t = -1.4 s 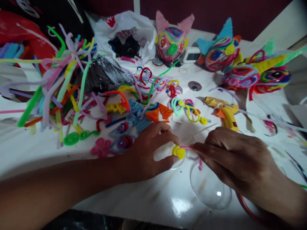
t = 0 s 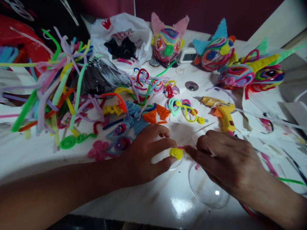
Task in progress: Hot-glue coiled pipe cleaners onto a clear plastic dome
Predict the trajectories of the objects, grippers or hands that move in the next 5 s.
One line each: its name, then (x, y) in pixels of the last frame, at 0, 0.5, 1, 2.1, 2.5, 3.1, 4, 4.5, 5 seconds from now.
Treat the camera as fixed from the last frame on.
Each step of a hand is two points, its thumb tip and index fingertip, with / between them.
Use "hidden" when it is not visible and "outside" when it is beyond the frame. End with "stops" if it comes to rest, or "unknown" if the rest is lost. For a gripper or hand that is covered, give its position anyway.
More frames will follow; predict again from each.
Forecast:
clear plastic dome with yellow coil: (172, 157) (172, 156) (172, 157) (171, 158) (172, 158) (174, 159) (181, 161) (179, 162) (178, 164)
left hand: (173, 156)/(180, 148) (172, 157)/(179, 149) (172, 158)/(179, 149) (173, 156)/(178, 149) (172, 156)/(178, 150) (175, 159)/(180, 153) (179, 160)/(181, 155) (179, 162)/(178, 154) (179, 166)/(179, 155)
right hand: (193, 152)/(193, 158) (195, 153)/(190, 155) (197, 155)/(185, 153) (189, 161)/(183, 166) (186, 167)/(179, 159) (182, 163)/(183, 163) (189, 163)/(186, 160) (189, 164)/(186, 162) (185, 165)/(184, 163)

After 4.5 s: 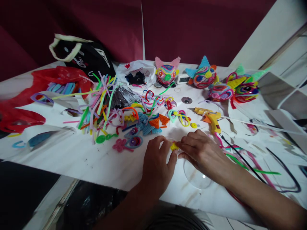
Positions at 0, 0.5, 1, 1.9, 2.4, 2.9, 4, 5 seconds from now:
clear plastic dome with yellow coil: (174, 151) (173, 151) (171, 151) (169, 149) (168, 150) (165, 150) stops
left hand: (174, 151)/(173, 145) (173, 152)/(173, 146) (169, 145)/(170, 147) (170, 145)/(177, 143) (169, 145)/(175, 140) (164, 145)/(170, 139) (165, 145)/(170, 143) (165, 143)/(166, 142)
right hand: (179, 150)/(179, 151) (178, 153)/(178, 152) (176, 153)/(178, 153) (175, 153)/(175, 152) (171, 156)/(173, 150) (171, 153)/(168, 146) (175, 152)/(173, 152) (175, 147)/(172, 145)

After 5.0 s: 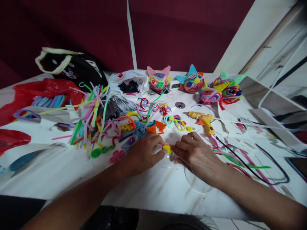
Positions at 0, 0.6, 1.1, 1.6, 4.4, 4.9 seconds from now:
pink pipe cleaner: hidden hidden (174, 145) (189, 137) (182, 136) (180, 135)
yellow hot glue gun: (203, 119) (203, 119) (203, 119) (203, 119) hidden (205, 151)
right hand: (175, 154)/(172, 151) (174, 155)/(173, 152) (180, 156)/(175, 145) (233, 172)/(225, 164) unknown

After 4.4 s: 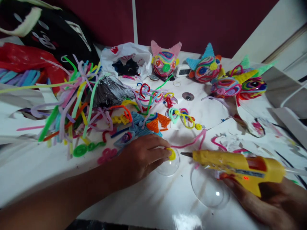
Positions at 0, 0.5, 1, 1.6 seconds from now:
yellow hot glue gun: hidden (226, 163) (221, 161) (216, 159)

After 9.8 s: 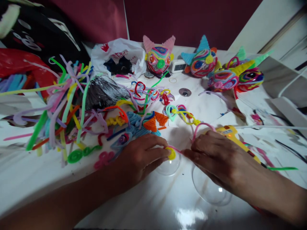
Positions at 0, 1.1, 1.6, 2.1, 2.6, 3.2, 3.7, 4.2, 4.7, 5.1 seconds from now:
pink pipe cleaner: (196, 131) (208, 141) (209, 151) (214, 149) (210, 141) (217, 140) (209, 136) (212, 135) (219, 135) hidden
clear plastic dome with yellow coil: (168, 161) (170, 161) (172, 168) (172, 165) (177, 162) (176, 166) (176, 160) (177, 159) (178, 167) (179, 167)
left hand: (166, 159)/(172, 156) (167, 160)/(174, 156) (169, 163)/(182, 158) (172, 159)/(179, 152) (176, 160)/(180, 152) (172, 159)/(181, 150) (177, 161)/(184, 157) (176, 159)/(185, 155) (177, 162)/(183, 157) (176, 164)/(181, 156)
right hand: (193, 162)/(187, 161) (182, 176)/(174, 174) (171, 175)/(170, 177) (173, 168)/(175, 170) (184, 162)/(185, 164) (185, 165)/(183, 159) (187, 163)/(187, 165) (188, 159)/(189, 165) (183, 159)/(186, 161) (182, 158)/(181, 158)

